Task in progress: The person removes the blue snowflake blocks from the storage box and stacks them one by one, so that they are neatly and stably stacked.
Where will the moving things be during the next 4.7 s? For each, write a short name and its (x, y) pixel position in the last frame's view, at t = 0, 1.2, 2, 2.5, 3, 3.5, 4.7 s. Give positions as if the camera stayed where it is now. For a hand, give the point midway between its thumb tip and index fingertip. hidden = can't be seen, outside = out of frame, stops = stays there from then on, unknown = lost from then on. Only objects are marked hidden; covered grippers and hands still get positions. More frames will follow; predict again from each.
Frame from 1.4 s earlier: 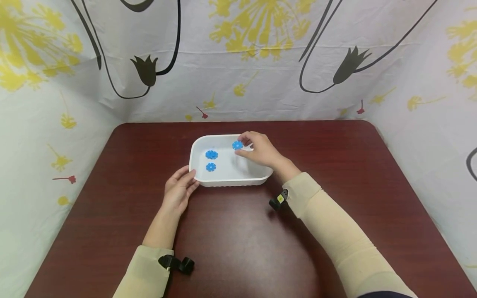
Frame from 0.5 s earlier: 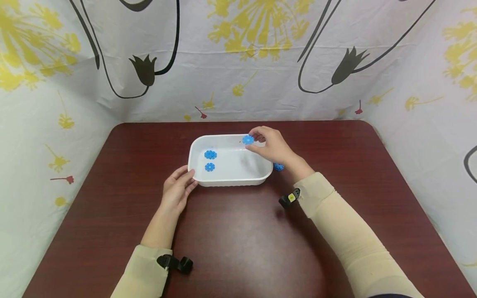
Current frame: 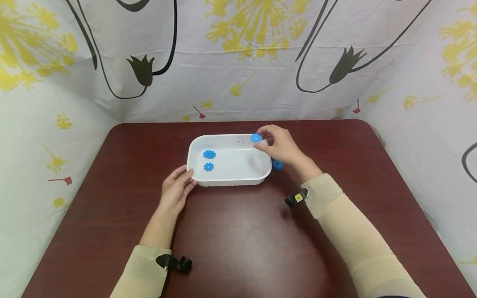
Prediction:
blue snowflake block: (256, 138) (277, 145) (280, 157) (278, 162) stops
right hand: (260, 140) (281, 146) (284, 158) (283, 163) (282, 165) (282, 165) (269, 139)

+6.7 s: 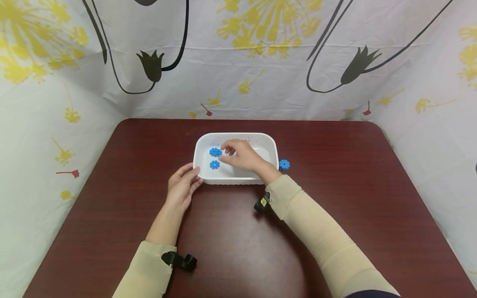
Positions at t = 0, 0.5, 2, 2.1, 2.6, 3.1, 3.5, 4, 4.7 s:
blue snowflake block: (215, 165) (215, 165) (217, 162) (218, 162) (217, 164) (223, 156) (234, 152) (244, 149) (260, 143)
right hand: (225, 154) (219, 155) (221, 162) (221, 163) (220, 165) (227, 159) (237, 154) (248, 151) (264, 145)

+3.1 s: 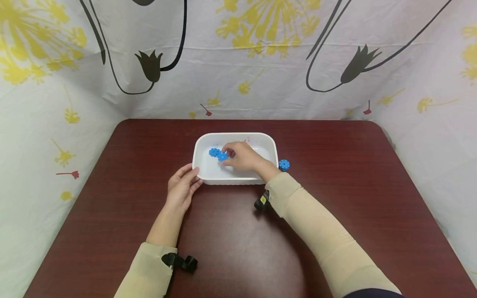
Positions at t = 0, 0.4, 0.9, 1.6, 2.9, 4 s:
blue snowflake block: (222, 156) (233, 153) (243, 149) (259, 143) (281, 146) (286, 159)
right hand: (226, 159) (237, 155) (247, 152) (263, 145) (285, 148) (290, 161)

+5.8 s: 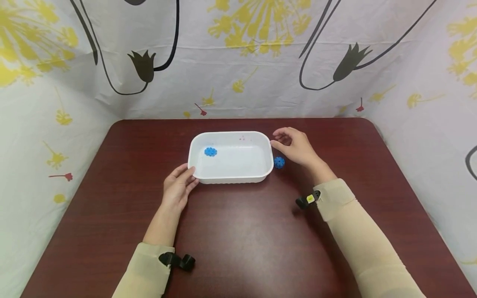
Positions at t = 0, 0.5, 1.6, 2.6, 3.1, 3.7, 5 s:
blue snowflake block: (212, 152) (212, 152) (212, 152) (212, 153) (215, 157) (219, 158) (222, 153)
right hand: (277, 140) (254, 137) (219, 150) (215, 158) (219, 158) (222, 160) (225, 155)

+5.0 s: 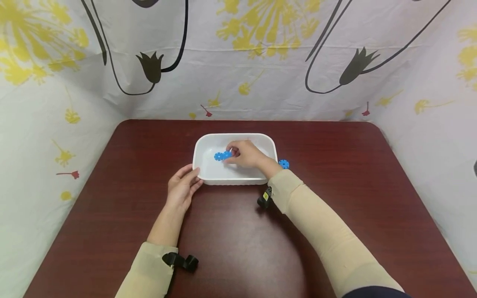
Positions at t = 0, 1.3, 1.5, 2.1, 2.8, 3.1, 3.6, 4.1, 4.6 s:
blue snowflake block: (227, 155) (254, 144) (261, 143) (280, 143) (290, 153) (288, 157) (286, 161) stops
right hand: (230, 157) (257, 146) (264, 145) (283, 145) (293, 154) (292, 159) (290, 162) stops

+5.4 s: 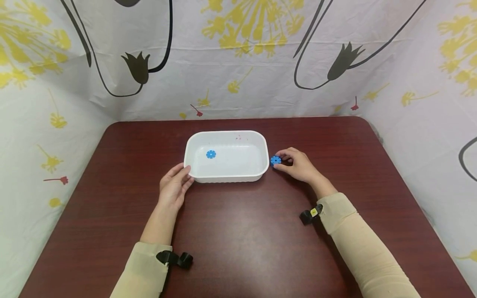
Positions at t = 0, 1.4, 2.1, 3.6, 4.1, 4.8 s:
right hand: (280, 161) (261, 133) (236, 135) (216, 153) (217, 158) (220, 158)

